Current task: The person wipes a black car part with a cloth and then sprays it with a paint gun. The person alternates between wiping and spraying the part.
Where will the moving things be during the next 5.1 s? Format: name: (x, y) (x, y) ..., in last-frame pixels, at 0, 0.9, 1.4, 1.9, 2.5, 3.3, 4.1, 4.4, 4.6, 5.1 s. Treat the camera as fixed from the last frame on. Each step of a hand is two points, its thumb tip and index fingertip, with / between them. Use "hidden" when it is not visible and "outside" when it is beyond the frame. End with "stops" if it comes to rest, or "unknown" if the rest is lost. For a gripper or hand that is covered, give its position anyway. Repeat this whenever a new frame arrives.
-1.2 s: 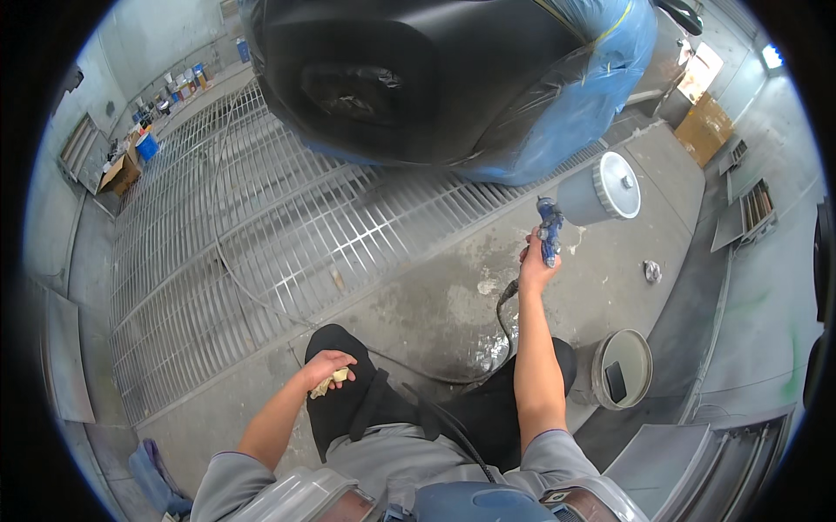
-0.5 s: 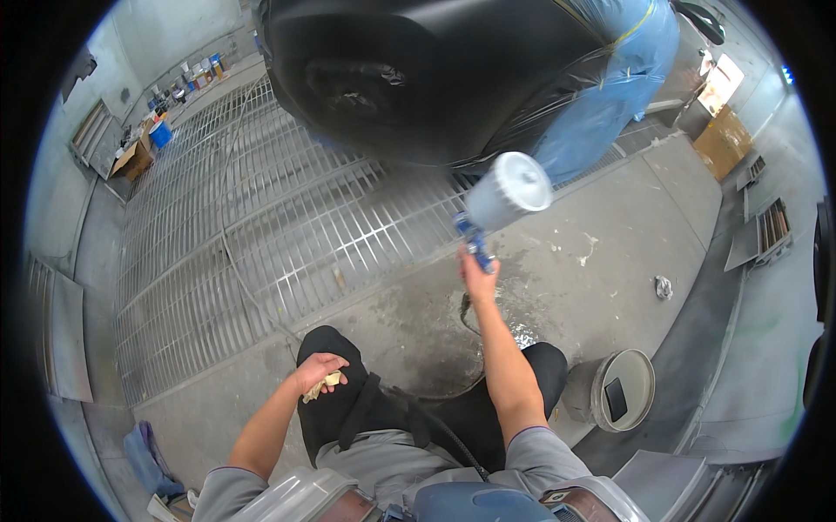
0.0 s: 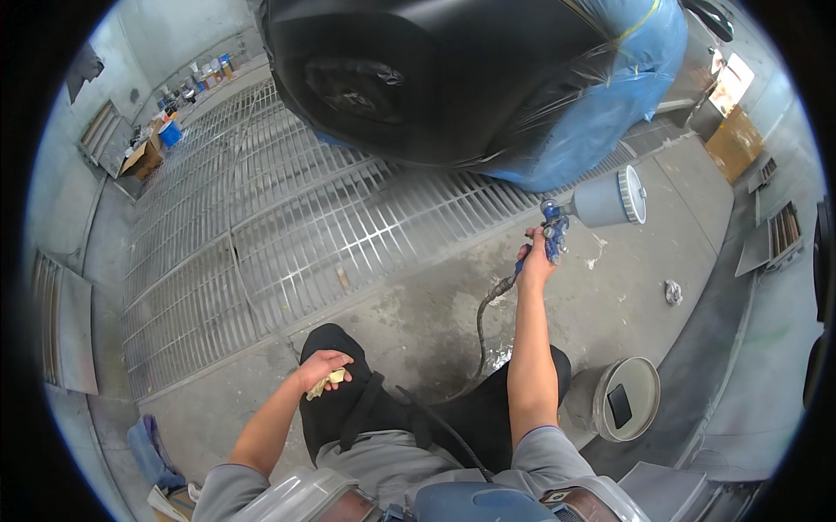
blue paint spray gun with white cup: (584, 209) (611, 171) (664, 35) outside (222, 11) (174, 29) (205, 33) (215, 57) stops
yellow wiping cloth: (327, 381) (331, 416) (207, 509) hidden (55, 375) (78, 220) (98, 168) (99, 155) stops
left hand: (346, 358)/(352, 363) (353, 388)/(362, 395) (201, 476)/(221, 484) unknown
right hand: (540, 228)/(535, 229) (544, 188)/(544, 178) (617, 71)/(606, 87) (460, 4)/(460, 25) (184, 60)/(201, 56) (151, 54)/(161, 34) (179, 57)/(184, 47) (187, 94)/(194, 80) stops

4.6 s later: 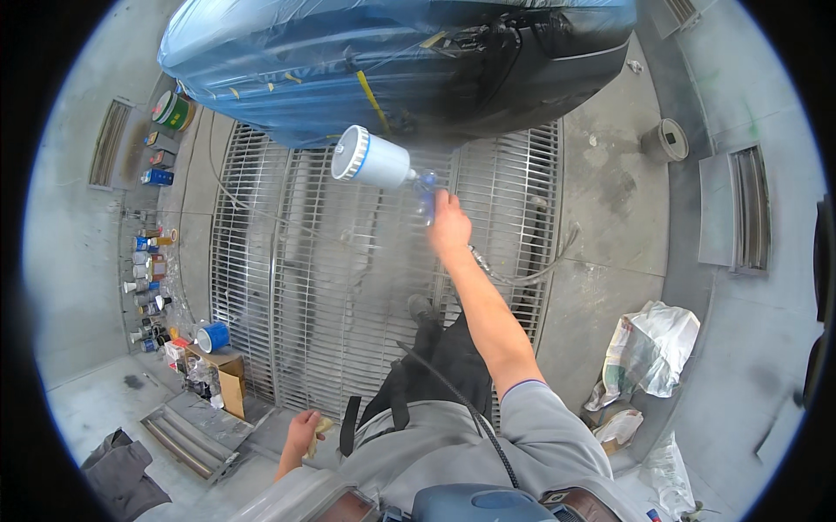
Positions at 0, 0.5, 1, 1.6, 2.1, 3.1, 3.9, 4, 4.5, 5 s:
blue paint spray gun with white cup: (392, 168) (391, 175) (461, 122) (414, 177) (610, 64) (654, 58) (674, 149) (636, 177) (653, 183) (575, 208)
yellow wiping cloth: (319, 431) (316, 424) (330, 389) (320, 403) (334, 386) (435, 393) (455, 412) (458, 414) (457, 451) (452, 461)
left hand: (318, 413)/(321, 414) (316, 407)/(319, 407) (332, 371)/(335, 370) (322, 387)/(325, 386) (333, 369)/(336, 369) (435, 376)/(434, 374) (457, 393)/(454, 393) (458, 394)/(455, 393) (456, 434)/(453, 434) (450, 441)/(446, 441)
right hand: (435, 220)/(440, 199) (430, 219)/(433, 201) (541, 173)/(541, 145) (475, 222)/(477, 201) (569, 127)/(565, 138) (647, 124)/(646, 132) (661, 189)/(664, 187) (629, 215)/(634, 208) (625, 208)/(627, 213) (564, 237)/(566, 230)

